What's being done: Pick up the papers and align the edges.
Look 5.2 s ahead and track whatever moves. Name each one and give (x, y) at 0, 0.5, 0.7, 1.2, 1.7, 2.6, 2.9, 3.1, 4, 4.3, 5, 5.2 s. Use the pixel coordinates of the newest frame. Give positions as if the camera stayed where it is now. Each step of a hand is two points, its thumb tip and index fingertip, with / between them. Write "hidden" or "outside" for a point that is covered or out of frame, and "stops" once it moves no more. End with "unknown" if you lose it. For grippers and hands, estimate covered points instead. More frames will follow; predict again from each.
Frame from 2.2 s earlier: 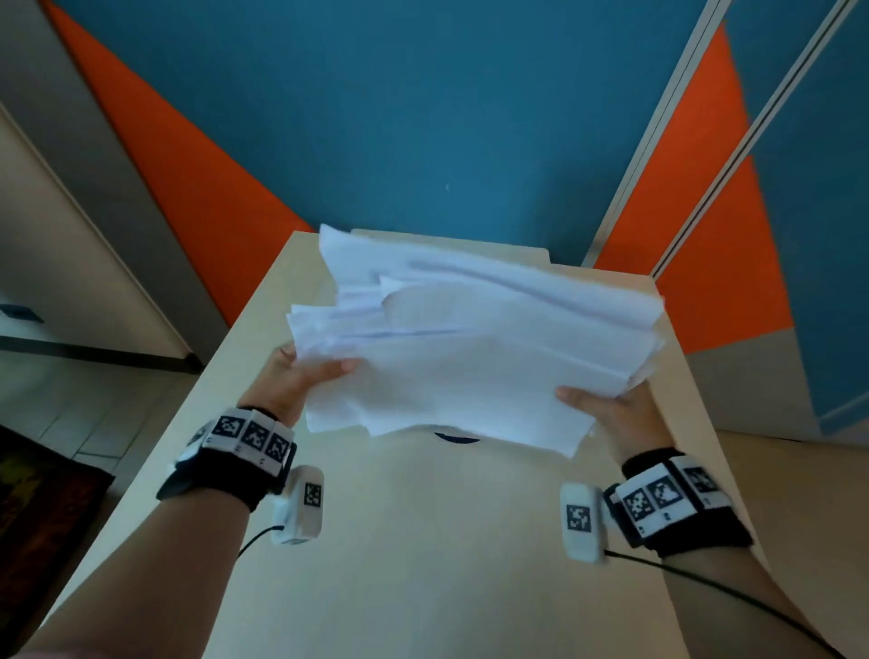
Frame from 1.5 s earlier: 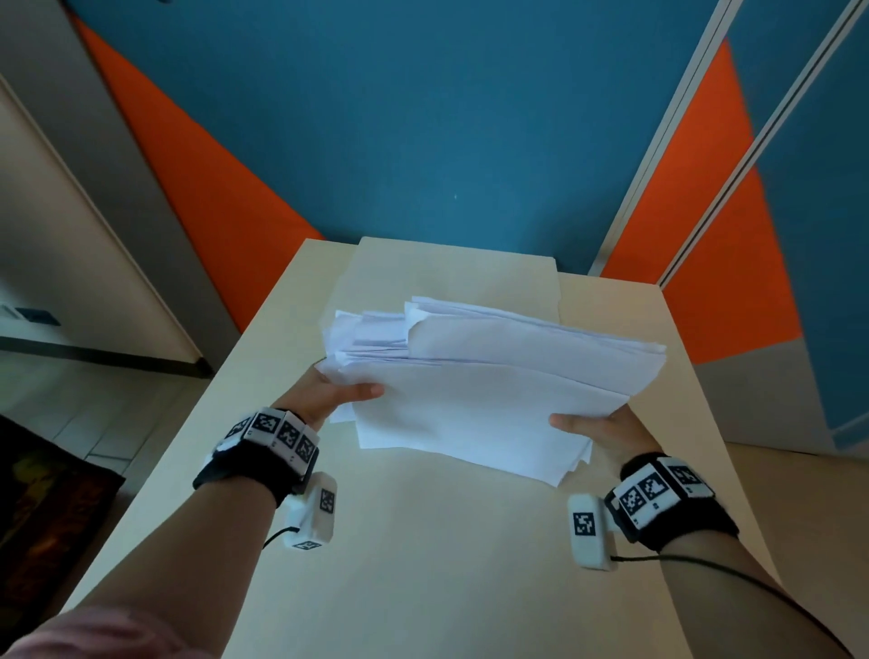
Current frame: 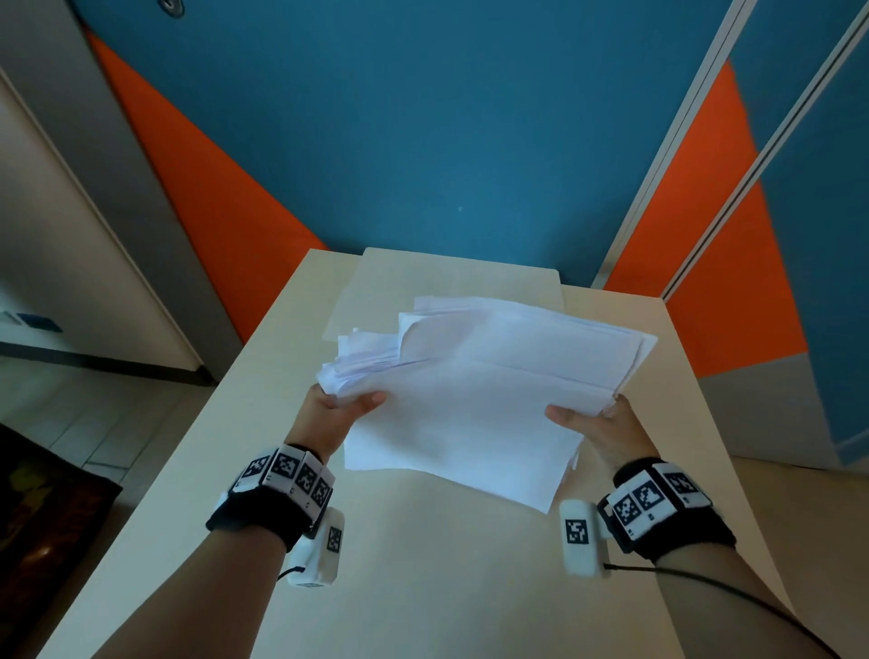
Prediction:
stack of white papers: (475, 398) (461, 409) (475, 410) (478, 387) (465, 421) (455, 434) (457, 398) (457, 417) (456, 405) (467, 359) (467, 379) (455, 395)
left hand: (388, 395)/(380, 382) (383, 400)/(385, 382) (389, 398)/(393, 392) (367, 377)/(370, 369) (346, 405)/(361, 380) (368, 420)/(365, 398) (358, 380)/(354, 380) (364, 417)/(364, 396) (425, 332)/(417, 331) (385, 312)/(276, 255) (410, 378)/(403, 345) (407, 380)/(384, 333)
right hand: (546, 412)/(551, 386) (487, 344)/(477, 330) (540, 318)/(532, 322) (660, 382)/(651, 372) (590, 452)/(588, 394) (564, 450)/(562, 395) (590, 444)/(582, 391) (545, 457)/(547, 414) (491, 367)/(502, 325) (533, 329)/(572, 318) (515, 393)/(531, 365) (507, 399)/(523, 372)

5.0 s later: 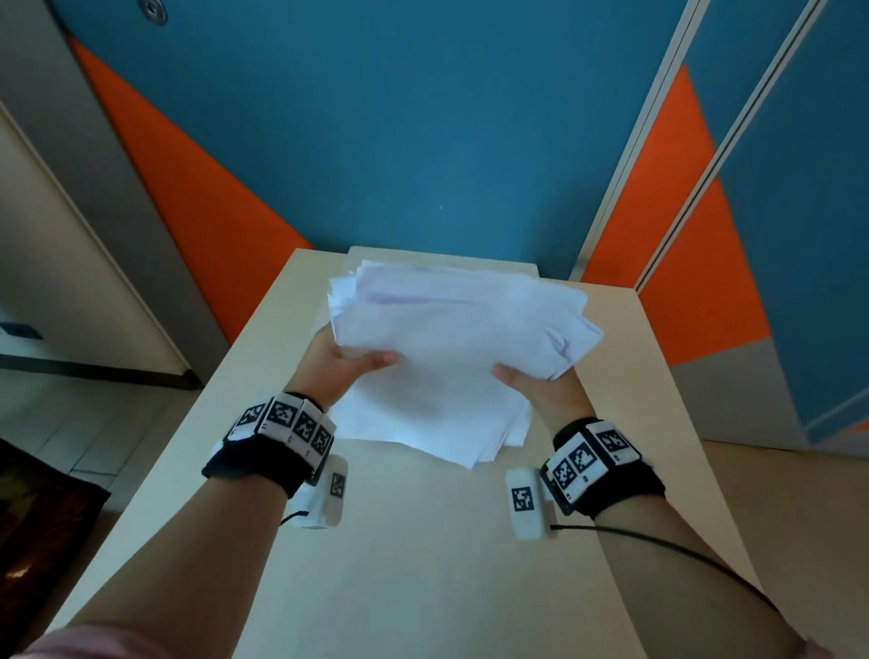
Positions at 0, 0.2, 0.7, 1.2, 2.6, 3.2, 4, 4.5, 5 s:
stack of white papers: (448, 360) (437, 375) (432, 371) (442, 364) (435, 369) (415, 364) (425, 401) stops
left hand: (395, 362)/(388, 330) (392, 361)/(369, 321) (358, 308)/(332, 287) (359, 275)/(343, 293) (383, 375)/(381, 371) (343, 397)/(355, 379) (357, 390)/(334, 364) (321, 338)/(317, 363) (318, 317)/(311, 351)
right hand: (492, 372)/(506, 344) (485, 377)/(499, 351) (490, 349)/(511, 317) (541, 283)/(540, 320) (479, 396)/(484, 389) (497, 388)/(493, 392) (499, 396)/(519, 374) (539, 354)/(542, 369) (494, 392)/(519, 352)

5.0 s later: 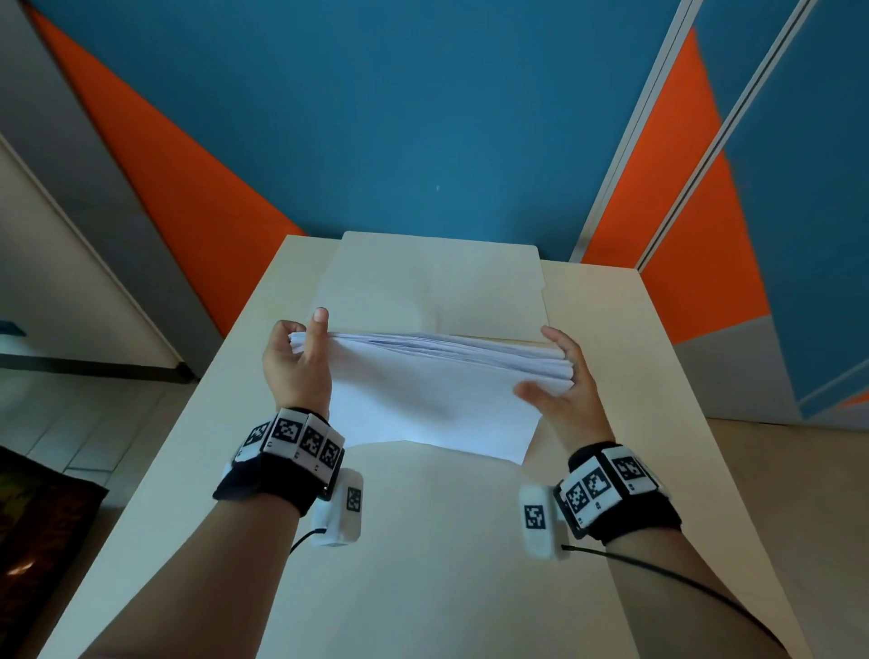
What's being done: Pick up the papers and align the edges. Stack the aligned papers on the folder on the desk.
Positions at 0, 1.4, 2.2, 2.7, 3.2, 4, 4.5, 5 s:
stack of white papers: (429, 391) (454, 373) (457, 374) (449, 360) (472, 365) (485, 313) (483, 329) (516, 377)
cream paper folder: (434, 287) (434, 287) (434, 287) (434, 287) (434, 287) (420, 257) (420, 264) (427, 323)
left hand: (317, 307)/(312, 343) (385, 339)/(382, 312) (406, 361)/(407, 354) (395, 390)/(403, 394) (407, 383)/(403, 403) (352, 311)/(318, 317) (364, 317)/(309, 308) (303, 383)/(284, 367)
right hand: (506, 381)/(530, 338) (526, 336)/(549, 304) (512, 378)/(524, 356) (514, 410)/(513, 423) (524, 395)/(514, 395) (528, 320)/(524, 331) (531, 343)/(523, 342) (567, 393)/(560, 400)

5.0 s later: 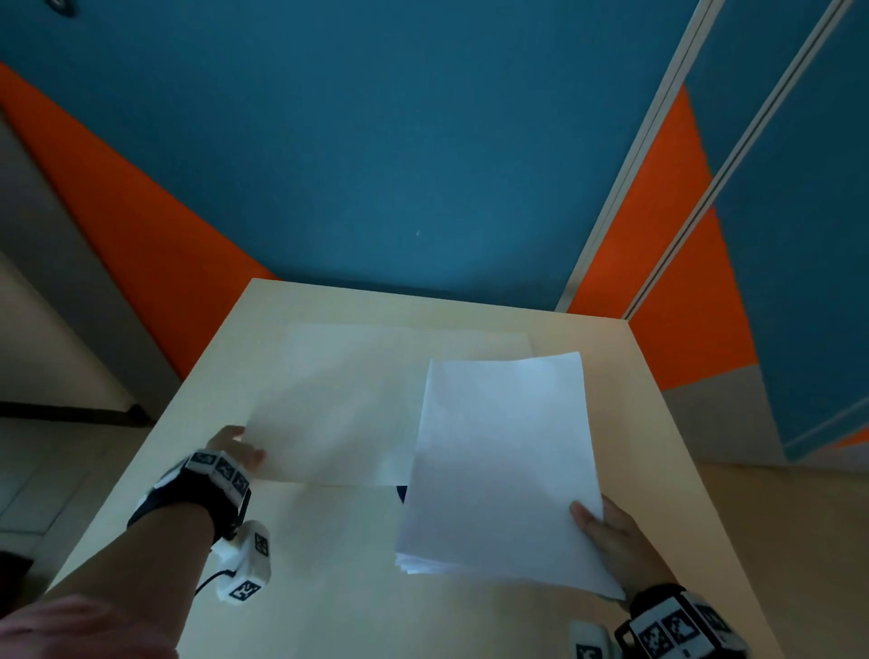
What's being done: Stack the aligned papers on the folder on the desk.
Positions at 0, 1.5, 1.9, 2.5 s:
stack of white papers: (504, 467) (502, 570) stops
cream paper folder: (401, 405) (409, 584) (409, 576) (423, 575)
left hand: (256, 461)/(235, 439) outside/(155, 653) outside/(155, 651) (406, 633)/(407, 613)
right hand: (566, 501)/(554, 491) (586, 587)/(581, 589) (587, 583)/(589, 593) (607, 586)/(595, 601)

